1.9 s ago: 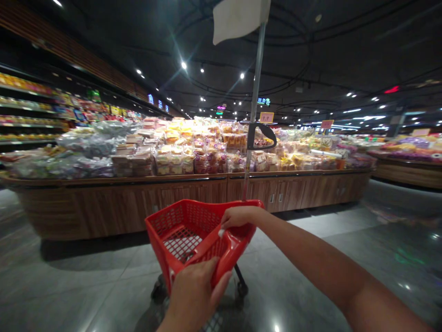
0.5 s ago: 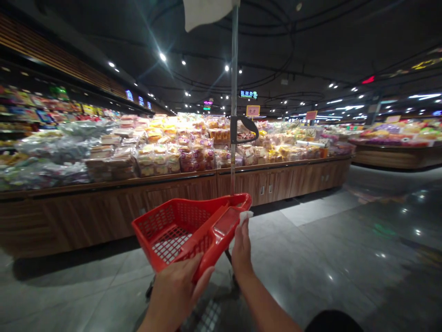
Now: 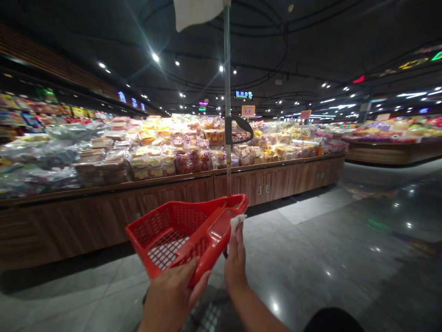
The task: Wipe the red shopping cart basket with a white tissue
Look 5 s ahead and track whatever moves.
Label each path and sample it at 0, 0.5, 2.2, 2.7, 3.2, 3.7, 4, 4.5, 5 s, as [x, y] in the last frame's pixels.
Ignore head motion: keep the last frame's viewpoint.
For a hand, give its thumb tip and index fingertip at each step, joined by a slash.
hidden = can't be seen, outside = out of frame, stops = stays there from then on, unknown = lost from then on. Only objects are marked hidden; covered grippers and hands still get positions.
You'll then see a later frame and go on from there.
white tissue: [238, 222] [227, 231] hidden [221, 234] [224, 249] [224, 248] [231, 244] [233, 235] [243, 218]
left hand: [205, 272]/[200, 265] [202, 277]/[197, 266] [202, 254]/[184, 235] [200, 254]/[184, 233] [195, 255]/[180, 233] [187, 256]/[175, 233] [183, 259]/[172, 234] [182, 254]/[172, 230] [220, 248]/[219, 236]
right hand: [232, 238]/[239, 223] [226, 249]/[226, 229] unknown

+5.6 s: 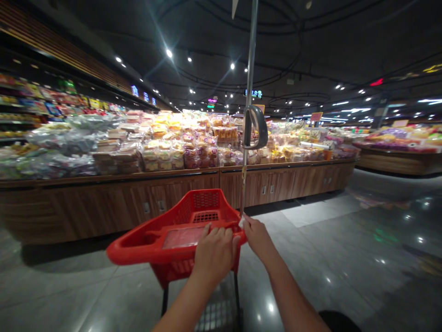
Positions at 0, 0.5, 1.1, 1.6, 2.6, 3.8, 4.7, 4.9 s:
red shopping cart: [192, 236] [191, 237] [192, 234] [190, 236] [190, 244] [208, 247] [212, 252] [213, 250]
white tissue: [242, 222] [239, 229] [248, 228] [237, 249] [227, 237] [221, 247] [235, 246] [262, 237]
left hand: [236, 237]/[232, 241] [235, 237]/[230, 240] [229, 237]/[225, 239] [219, 258]/[210, 249] [172, 302]/[182, 269] [191, 278]/[187, 264] [175, 265]/[166, 275] [174, 264]/[166, 271]
right hand: [245, 220]/[237, 219] [243, 229]/[235, 223] [248, 234]/[243, 224] [240, 248]/[238, 232] [226, 239]/[219, 239] [225, 255]/[215, 243] [240, 256]/[231, 243] [259, 245]/[253, 235]

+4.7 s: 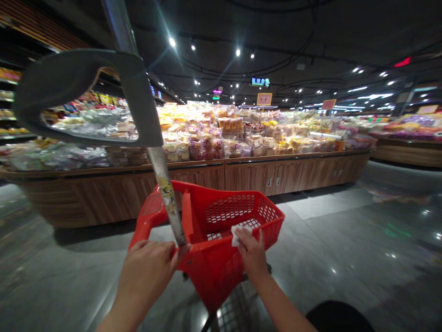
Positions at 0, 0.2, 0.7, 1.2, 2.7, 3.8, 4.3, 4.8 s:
white tissue: [239, 234] [265, 227] [267, 229] [239, 242] [187, 233] [187, 220] [191, 209] [199, 194]
left hand: [180, 248]/[172, 257] [179, 247]/[173, 254] [173, 245]/[164, 252] [172, 247]/[164, 251] [178, 254]/[172, 250] [179, 254]/[173, 253] [179, 256]/[171, 254] [177, 258]/[172, 254]
right hand: [243, 243]/[235, 231] [263, 234]/[257, 224] [266, 233]/[260, 225] [245, 250]/[236, 238] [195, 231]/[182, 234] [190, 232]/[182, 231] [192, 219]/[187, 220] [198, 199]/[198, 197]

